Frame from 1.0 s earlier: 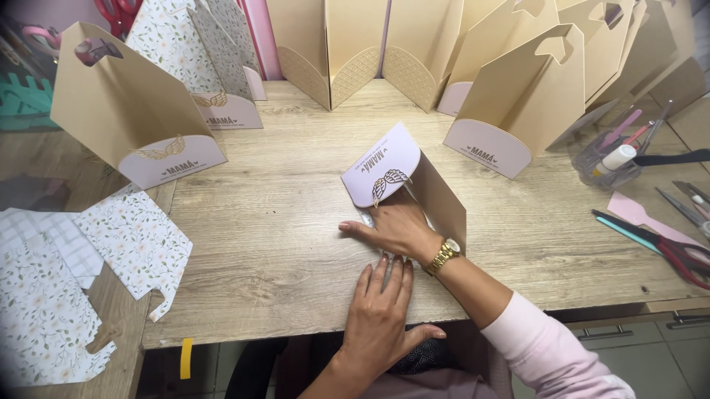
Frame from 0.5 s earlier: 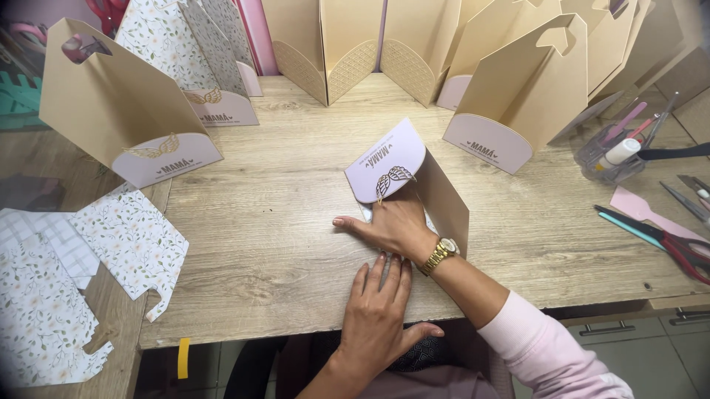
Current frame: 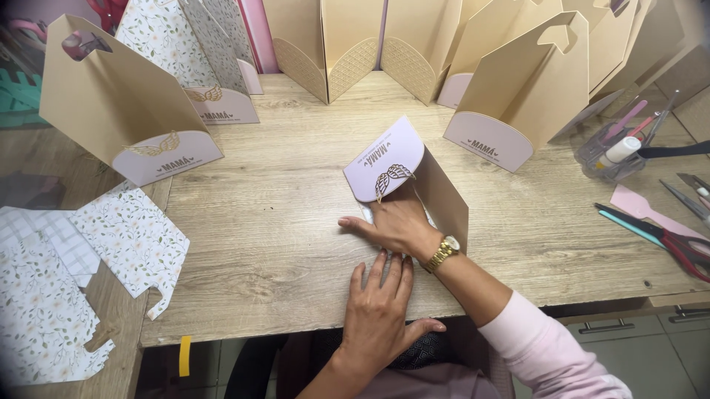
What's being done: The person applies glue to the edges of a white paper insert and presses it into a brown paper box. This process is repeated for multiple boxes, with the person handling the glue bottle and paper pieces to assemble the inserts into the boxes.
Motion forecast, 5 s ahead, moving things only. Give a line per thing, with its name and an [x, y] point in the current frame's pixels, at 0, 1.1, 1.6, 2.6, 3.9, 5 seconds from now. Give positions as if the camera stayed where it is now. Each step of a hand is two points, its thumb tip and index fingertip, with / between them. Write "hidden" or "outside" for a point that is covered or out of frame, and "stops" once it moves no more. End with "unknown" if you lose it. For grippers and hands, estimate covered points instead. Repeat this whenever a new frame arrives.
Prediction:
brown paper box with lilac MAMÁ label: [407, 188] [410, 186] [407, 189] [373, 192] [376, 191] [409, 150]
floral paper insert with white back: [133, 241] [133, 241] [133, 241] [133, 241] [114, 234] [408, 239]
left hand: [449, 327]/[407, 261] [439, 328]/[406, 261] [433, 337]/[429, 264] [392, 305]/[370, 259] [151, 267]/[148, 239] [361, 306]/[357, 275]
right hand: [342, 223]/[367, 210] [422, 322]/[437, 271] [430, 309]/[439, 268] [402, 252]/[402, 225] [394, 258]/[393, 224] [425, 266]/[424, 258]

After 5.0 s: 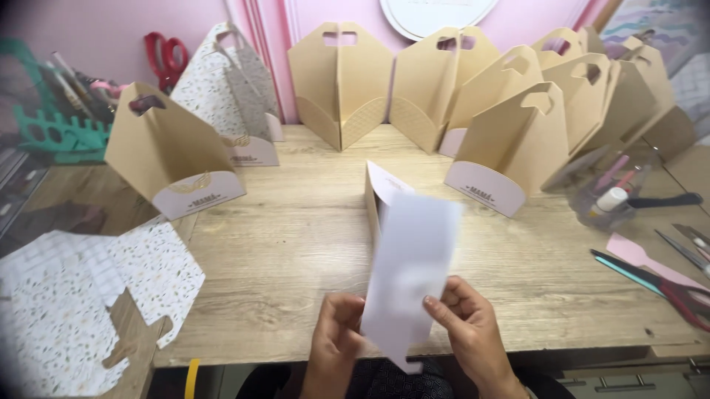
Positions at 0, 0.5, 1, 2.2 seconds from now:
floral paper insert with white back: [410, 275] [369, 259] [331, 245] [318, 266]
white glue bottle with yellow tip: [608, 201] [608, 201] [611, 186] [447, 321]
right hand: [426, 301]/[426, 294] [448, 291]/[441, 286] [596, 194]/[623, 199] [446, 319]/[449, 314]

